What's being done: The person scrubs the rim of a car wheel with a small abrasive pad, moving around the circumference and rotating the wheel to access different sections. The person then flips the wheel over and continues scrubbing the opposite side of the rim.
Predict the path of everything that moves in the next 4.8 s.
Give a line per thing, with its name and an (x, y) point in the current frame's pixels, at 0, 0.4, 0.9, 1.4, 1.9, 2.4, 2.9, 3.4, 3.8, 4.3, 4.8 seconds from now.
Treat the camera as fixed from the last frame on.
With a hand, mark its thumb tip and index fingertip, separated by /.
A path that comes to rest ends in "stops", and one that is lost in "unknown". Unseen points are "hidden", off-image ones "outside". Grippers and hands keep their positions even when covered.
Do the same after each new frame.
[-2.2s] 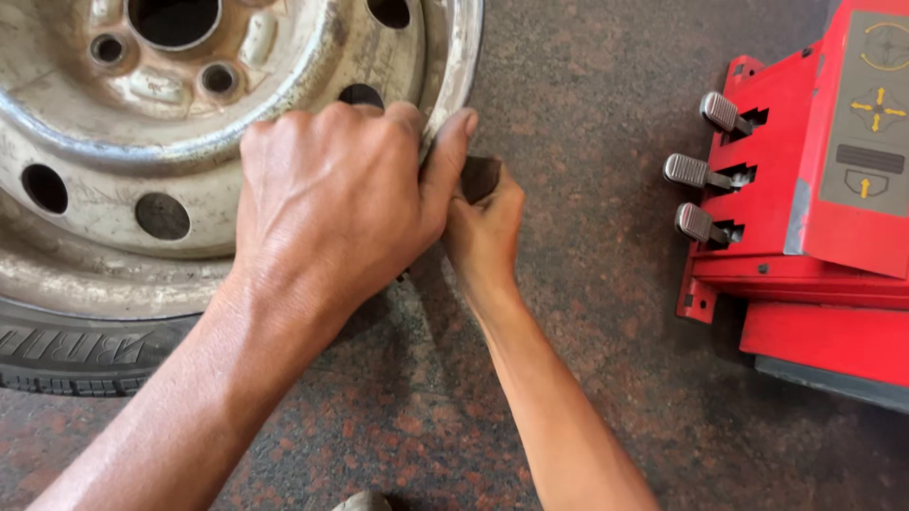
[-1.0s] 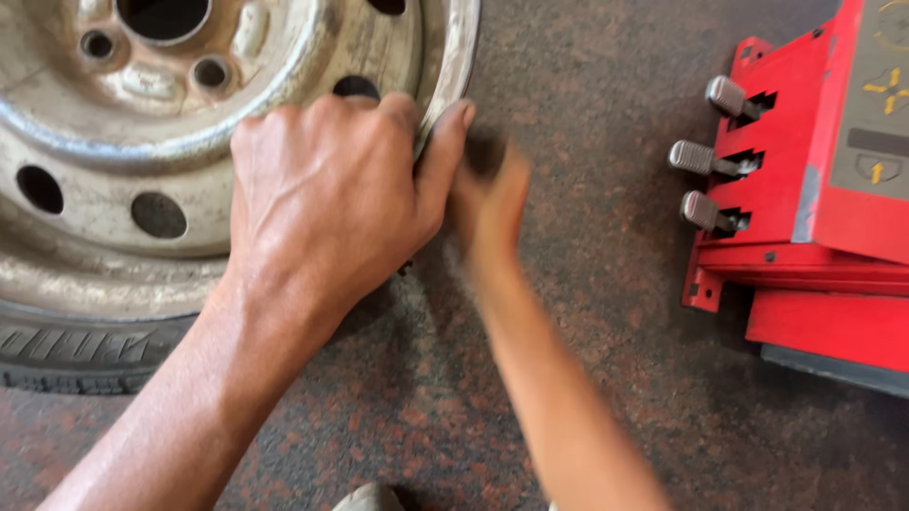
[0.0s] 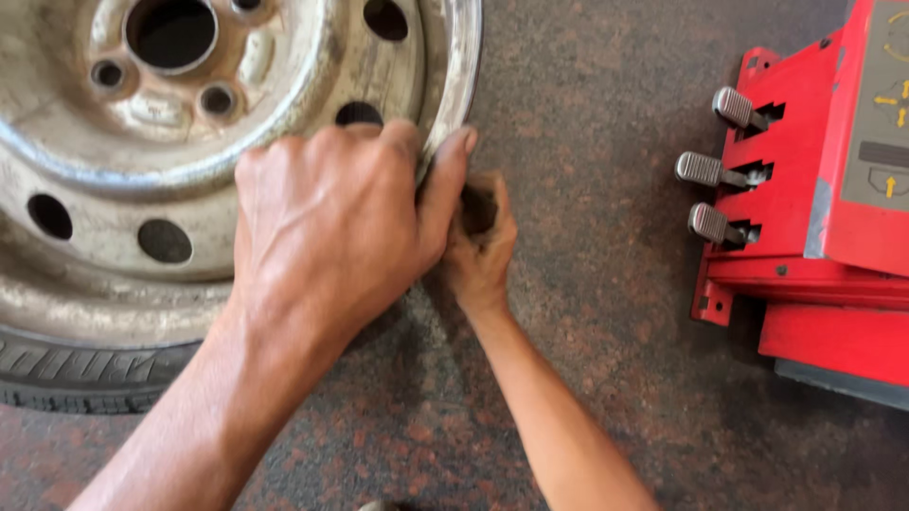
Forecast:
worn silver steel wheel rim: (170, 34) (174, 33) (179, 63) (176, 49) (176, 37) (176, 61) (174, 32) (178, 88) (176, 35) (175, 44) (175, 28)
small dark brown abrasive pad: (479, 207) (489, 162) (498, 129) (473, 210) (476, 186) (496, 84) (487, 182) (497, 123) (494, 156) (498, 102) (487, 175)
left hand: (458, 142)/(391, 192) (452, 158)/(380, 209) (466, 130)/(393, 175) (468, 125)/(399, 172) (457, 132)/(389, 183) (464, 123)/(393, 173) (457, 135)/(390, 183) (473, 117)/(403, 158) (479, 115)/(407, 163) (467, 119)/(399, 170) (462, 128)/(397, 175)
right hand: (454, 155)/(462, 145) (458, 133)/(467, 126) (458, 137)/(457, 143) (451, 179)/(446, 186) (453, 154)/(447, 157) (465, 97)/(464, 95) (456, 130)/(466, 129) (455, 136)/(455, 150) (459, 130)/(472, 132) (462, 105)/(473, 115) (456, 125)/(471, 129)

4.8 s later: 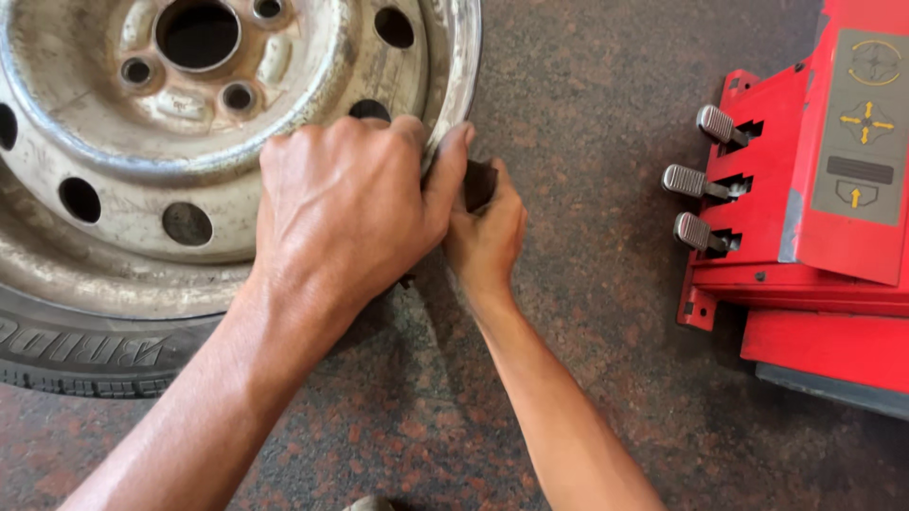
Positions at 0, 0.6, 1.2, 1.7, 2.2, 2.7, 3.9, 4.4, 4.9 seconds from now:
worn silver steel wheel rim: (197, 34) (198, 50) (199, 54) (198, 38) (203, 39) (204, 50) (209, 42) (221, 45) (225, 53)
small dark brown abrasive pad: (479, 183) (482, 184) (492, 116) (481, 170) (496, 61) (480, 155) (547, 118) (544, 20) (507, 146)
left hand: (458, 134)/(396, 178) (459, 131)/(393, 180) (458, 131)/(395, 177) (456, 142)/(391, 186) (455, 124)/(390, 178) (467, 115)/(398, 164) (287, 307)/(210, 274) (447, 208)/(354, 274) (447, 201)/(360, 235)
right hand: (451, 135)/(464, 140) (455, 141)/(456, 140) (459, 127)/(451, 125) (458, 146)/(455, 141) (481, 71)/(479, 58) (454, 161)/(456, 132) (549, 111)/(548, 81) (557, 8)/outside (485, 126)/(491, 123)

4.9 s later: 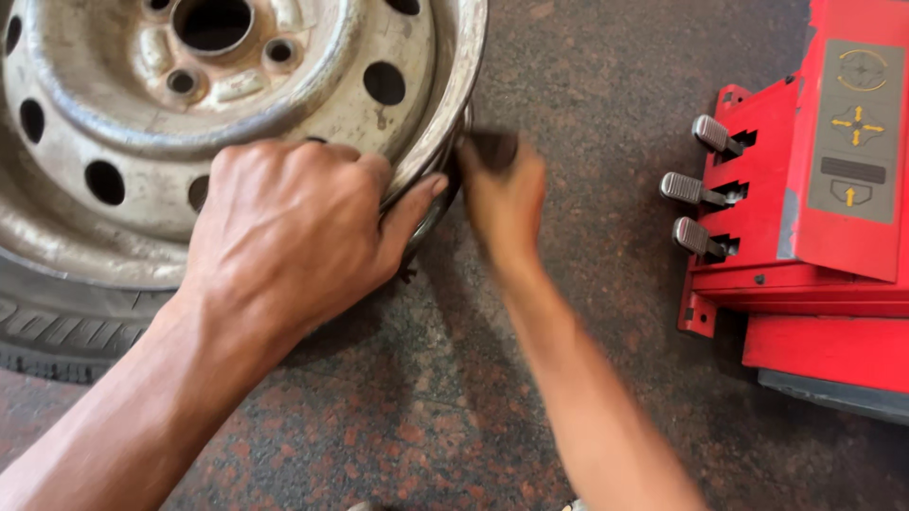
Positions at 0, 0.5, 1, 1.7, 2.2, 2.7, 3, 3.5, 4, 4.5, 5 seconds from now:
worn silver steel wheel rim: (213, 23) (210, 22) (210, 24) (210, 28) (212, 38) (212, 55) (211, 57) (213, 52) (210, 30) (209, 39) (209, 41)
small dark brown abrasive pad: (493, 150) (491, 105) (488, 155) (486, 167) (496, 84) (481, 190) (469, 219) (494, 115) (496, 127) (495, 115) (493, 138)
left hand: (433, 187)/(344, 221) (425, 204)/(346, 231) (425, 209)/(345, 233) (432, 206)/(352, 230) (435, 201)/(352, 230) (433, 197)/(353, 225) (435, 191)/(355, 212) (435, 196)/(352, 231) (434, 205)/(355, 235) (426, 210)/(351, 239) (422, 209)/(349, 233)
right hand: (472, 130)/(478, 128) (460, 118)/(464, 124) (460, 134)/(461, 133) (456, 138)/(459, 129) (457, 114)/(459, 126) (452, 157)/(463, 144) (450, 167)/(460, 159) (453, 130)/(452, 137) (467, 129)/(464, 133) (458, 125)/(458, 127) (461, 121)/(467, 118)

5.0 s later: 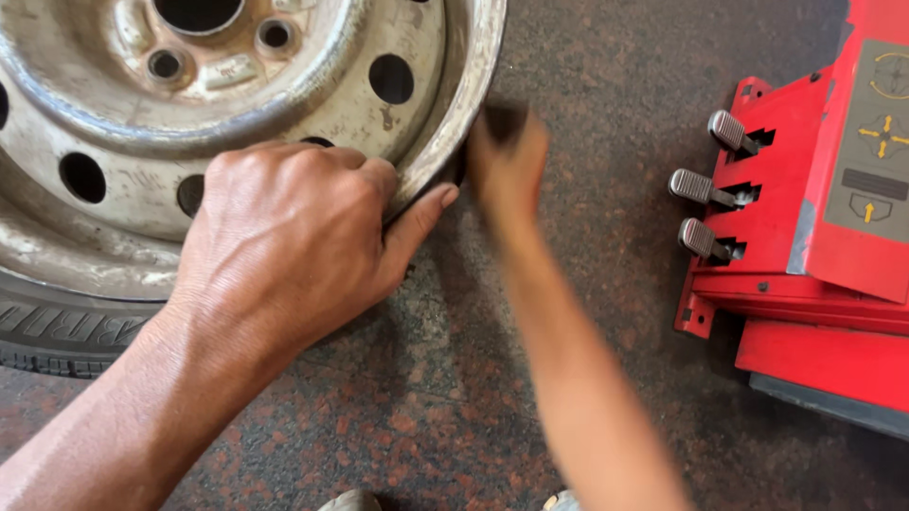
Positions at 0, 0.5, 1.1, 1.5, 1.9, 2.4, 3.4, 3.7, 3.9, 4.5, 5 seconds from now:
worn silver steel wheel rim: (197, 11) (199, 20) (202, 58) (198, 15) outside (201, 36) outside outside (198, 14) outside outside
small dark brown abrasive pad: (504, 122) (506, 115) (504, 111) (490, 173) (483, 182) (483, 150) hidden hidden hidden (570, 198) (502, 151)
left hand: (429, 205)/(350, 225) (442, 201)/(353, 224) (445, 166)/(351, 226) (443, 173)/(353, 229) (445, 174)/(355, 228) (433, 172)/(345, 231) (435, 179)/(353, 234) (440, 176)/(359, 228) (425, 186)/(346, 243) (414, 221)/(338, 232) (380, 239)/(266, 254)
right hand: (471, 102)/(478, 98) (476, 111)/(479, 101) (463, 132)/(462, 134) (467, 126)/(474, 118) (466, 122)/(474, 115) (468, 151)/(472, 116) (477, 143)/(481, 100) (465, 169)/(473, 122) (469, 136)/(475, 89) (572, 205)/(558, 190) (472, 141)/(471, 132)

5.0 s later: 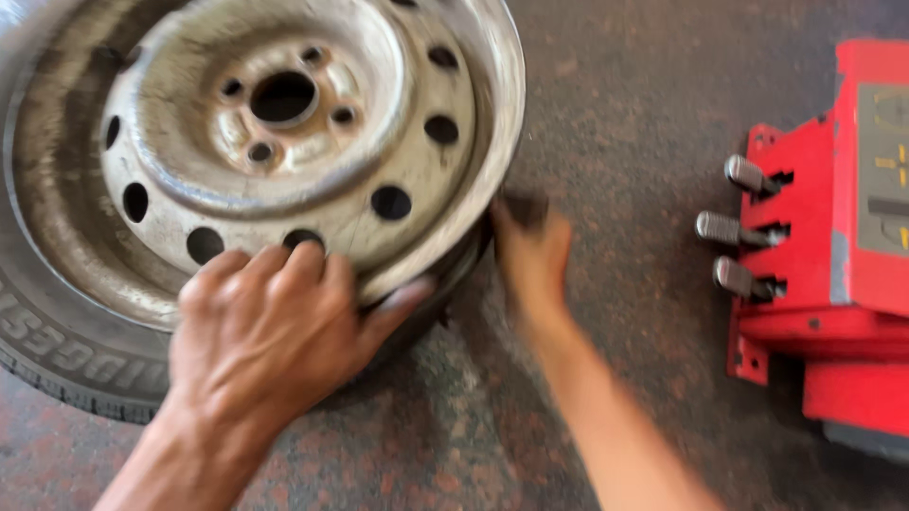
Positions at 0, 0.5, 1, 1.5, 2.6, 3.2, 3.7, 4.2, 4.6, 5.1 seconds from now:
small dark brown abrasive pad: (525, 210) (525, 161) (521, 211) (524, 158) (521, 181) (485, 267) (505, 174) (505, 221) (497, 243) (509, 187)
left hand: (419, 288)/(318, 308) (472, 230)/(379, 294) (481, 230)/(411, 256) (470, 237)/(409, 273) (470, 235)/(409, 270) (459, 235)/(397, 263) (461, 236)/(404, 267) (470, 236)/(410, 266) (464, 240)/(405, 272) (465, 230)/(406, 265)
right hand: (497, 203)/(496, 195) (496, 169)/(494, 179) (493, 186)/(494, 187) (496, 162)/(496, 165) (497, 174)/(501, 161) (480, 252)/(491, 213) (485, 187)/(483, 160) (491, 200)/(490, 170) (494, 209)/(492, 174) (491, 192)/(488, 169)

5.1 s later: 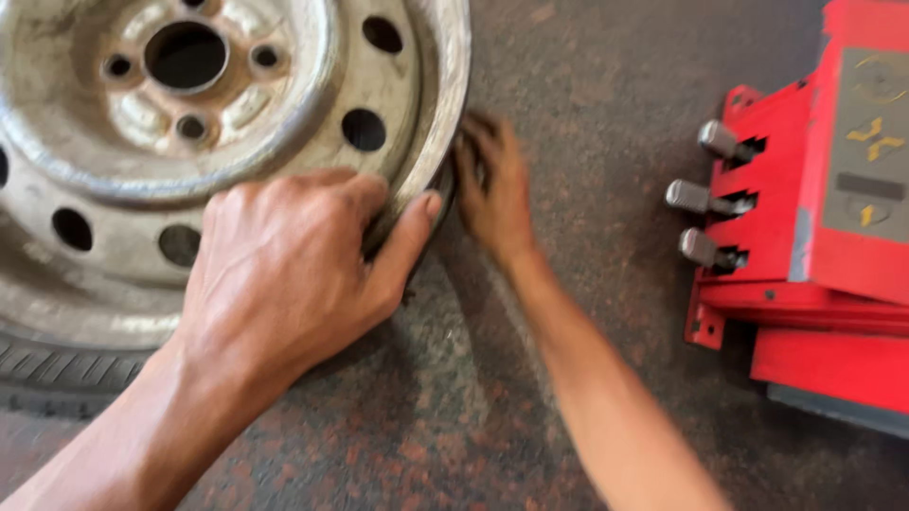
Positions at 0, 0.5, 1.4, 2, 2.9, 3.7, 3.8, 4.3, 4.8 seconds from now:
worn silver steel wheel rim: (185, 55) (185, 55) (185, 65) (186, 72) (186, 86) (200, 62) (202, 61) (195, 59) (195, 61)
small dark brown abrasive pad: (477, 150) (475, 202) (478, 202) (490, 108) (459, 237) (479, 213) (489, 177) (494, 182) (473, 166)
left hand: (422, 206)/(360, 242) (428, 204)/(366, 233) (430, 199)/(372, 225) (433, 199)/(369, 231) (420, 199)/(352, 225) (464, 187)/(367, 266) (454, 201)/(363, 283) (446, 215)/(349, 274) (441, 234)/(346, 263)
right hand: (458, 156)/(455, 130) (463, 183)/(461, 149) (453, 172)/(460, 168) (452, 132)/(461, 136) (435, 205)/(449, 194) (455, 166)/(465, 159) (462, 154)/(472, 148) (474, 191)/(479, 172) (456, 184)/(458, 153)

